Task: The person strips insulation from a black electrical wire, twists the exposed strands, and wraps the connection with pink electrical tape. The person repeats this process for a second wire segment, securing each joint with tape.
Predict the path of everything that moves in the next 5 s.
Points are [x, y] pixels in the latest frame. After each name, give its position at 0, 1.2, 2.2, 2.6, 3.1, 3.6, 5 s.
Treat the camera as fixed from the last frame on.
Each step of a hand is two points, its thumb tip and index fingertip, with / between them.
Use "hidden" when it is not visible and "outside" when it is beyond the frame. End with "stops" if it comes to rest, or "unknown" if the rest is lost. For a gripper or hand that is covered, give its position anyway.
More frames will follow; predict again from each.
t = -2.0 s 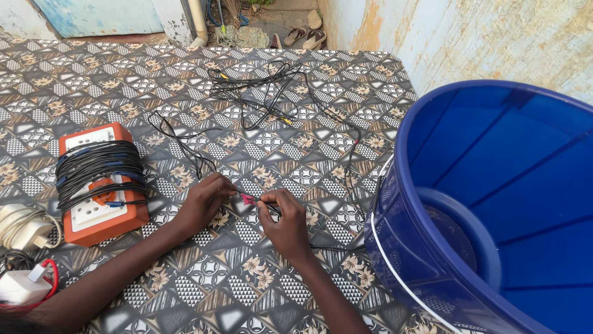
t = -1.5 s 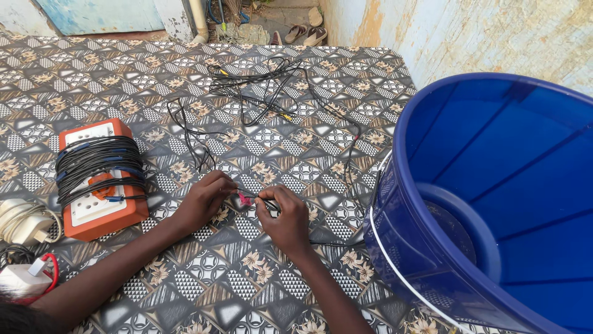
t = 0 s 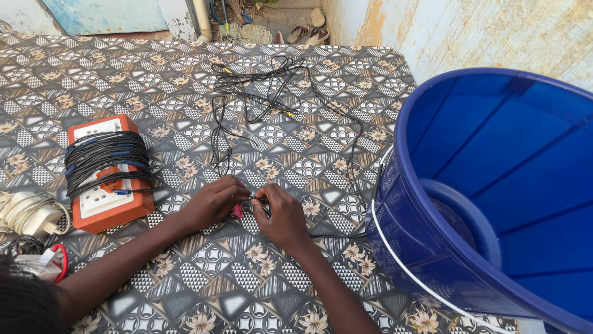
black wire with pink tape: [246, 199] [244, 186] [244, 180] [246, 179] [257, 177] [250, 180] [248, 193]
left hand: [239, 202]/[246, 194] [241, 181]/[233, 164] [215, 159]/[211, 154] [214, 160]/[208, 154] [232, 184]/[234, 174] [226, 178]/[233, 176] [233, 194]/[238, 191]
right hand: [255, 202]/[261, 196] [264, 191]/[269, 191] [268, 188]/[273, 189] [272, 185]/[276, 185] [282, 180]/[285, 182] [272, 187]/[275, 184] [263, 198]/[264, 192]

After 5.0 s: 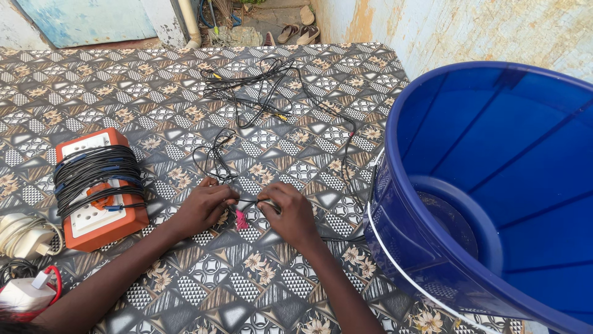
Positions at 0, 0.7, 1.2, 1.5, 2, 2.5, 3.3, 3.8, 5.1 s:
black wire with pink tape: [245, 201] [246, 203] [248, 205] [247, 209] [244, 208] [238, 203] [235, 204] [234, 190] [247, 181]
left hand: [230, 203]/[235, 199] [233, 206]/[239, 202] [235, 207]/[241, 204] [237, 212]/[240, 207] [240, 212]/[239, 207] [222, 181]/[211, 170] [205, 172]/[204, 170] [198, 170]/[194, 152] [210, 168]/[199, 152]
right hand: [260, 205]/[261, 199] [264, 204]/[265, 200] [271, 209]/[266, 200] [266, 213]/[261, 204] [251, 213]/[254, 207] [252, 208]/[257, 204] [260, 201]/[265, 200] [260, 199]/[264, 199] [274, 191]/[279, 191]

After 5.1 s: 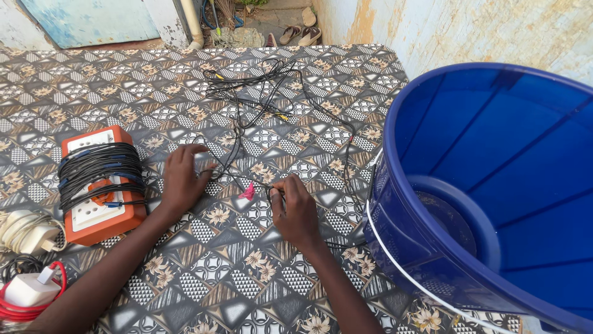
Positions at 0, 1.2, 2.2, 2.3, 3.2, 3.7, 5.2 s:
black wire with pink tape: [248, 181] [243, 197] [246, 200] [246, 200] [247, 203] [246, 196] [258, 177]
left hand: [212, 168]/[201, 152] [225, 197]/[241, 186] [222, 200]/[244, 190] [225, 201]/[244, 191] [242, 206]/[241, 189] [233, 188]/[225, 178] [207, 171]/[204, 145]
right hand: [275, 191]/[279, 190] [265, 203]/[268, 198] [266, 203]/[267, 199] [265, 204]/[266, 199] [256, 209]/[260, 204] [260, 205]/[262, 202] [286, 186]/[287, 188]

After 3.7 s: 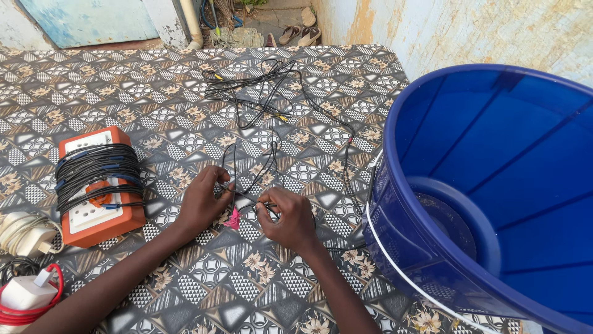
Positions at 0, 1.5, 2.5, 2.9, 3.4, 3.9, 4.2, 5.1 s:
black wire with pink tape: [245, 196] [256, 176] [258, 177] [267, 168] [277, 158] [265, 171] [255, 182] [251, 206]
orange extension box wrapped in black cord: [101, 186] [95, 182] [88, 176] stops
left hand: [232, 187]/[223, 178] [205, 171]/[202, 145] [179, 152]/[180, 148] [186, 152]/[184, 142] [172, 138]/[190, 153] [188, 149]/[191, 143] [181, 140]/[184, 134] [254, 217]/[258, 200]
right hand: [259, 205]/[261, 202] [285, 185]/[286, 187] [289, 185]/[290, 186] [296, 180]/[295, 182] [303, 178]/[302, 177] [288, 185]/[288, 184] [276, 194]/[276, 190] [259, 214]/[264, 209]

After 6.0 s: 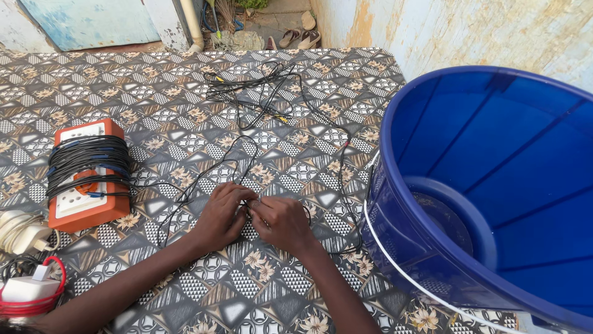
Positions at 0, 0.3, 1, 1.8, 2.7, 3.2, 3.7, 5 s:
black wire with pink tape: [248, 203] [249, 207] [252, 205] [245, 199] [244, 196] [245, 197] [246, 200] [238, 195]
left hand: [242, 212]/[253, 196] [244, 218]/[255, 198] [246, 205]/[251, 197] [245, 207]/[250, 188] [242, 203]/[245, 183] [237, 201]/[237, 175] [232, 198]/[242, 174] [226, 182]/[208, 160]
right hand: [254, 213]/[253, 206] [251, 216]/[260, 213] [258, 207]/[267, 208] [254, 212]/[253, 198] [253, 211]/[251, 194] [254, 211]/[246, 196] [251, 220]/[244, 210] [252, 226]/[243, 215]

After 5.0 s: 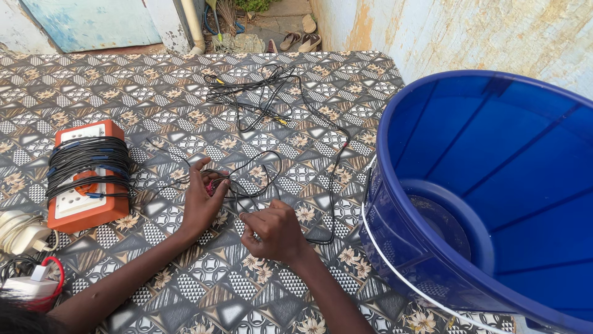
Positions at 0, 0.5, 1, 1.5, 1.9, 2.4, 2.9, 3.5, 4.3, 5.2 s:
black wire with pink tape: [237, 196] [238, 193] [238, 193] [247, 210] [243, 200] [232, 191] [230, 195] [231, 196] [226, 195] [225, 196]
left hand: [225, 183]/[208, 161] [230, 187]/[223, 160] [239, 199]/[238, 176] [240, 213]/[236, 193] [242, 215]/[245, 199] [181, 186]/[178, 182] [196, 185]/[190, 178] [214, 203]/[207, 185] [195, 191]/[195, 182] [173, 167]/[178, 158]
right hand: [252, 226]/[242, 216] [252, 212]/[249, 196] [247, 212]/[241, 195] [211, 172]/[217, 160] [236, 177]/[235, 175] [240, 185]/[235, 187] [236, 194]/[237, 207] [237, 193]/[238, 207] [230, 198]/[237, 197] [229, 205]/[225, 206]

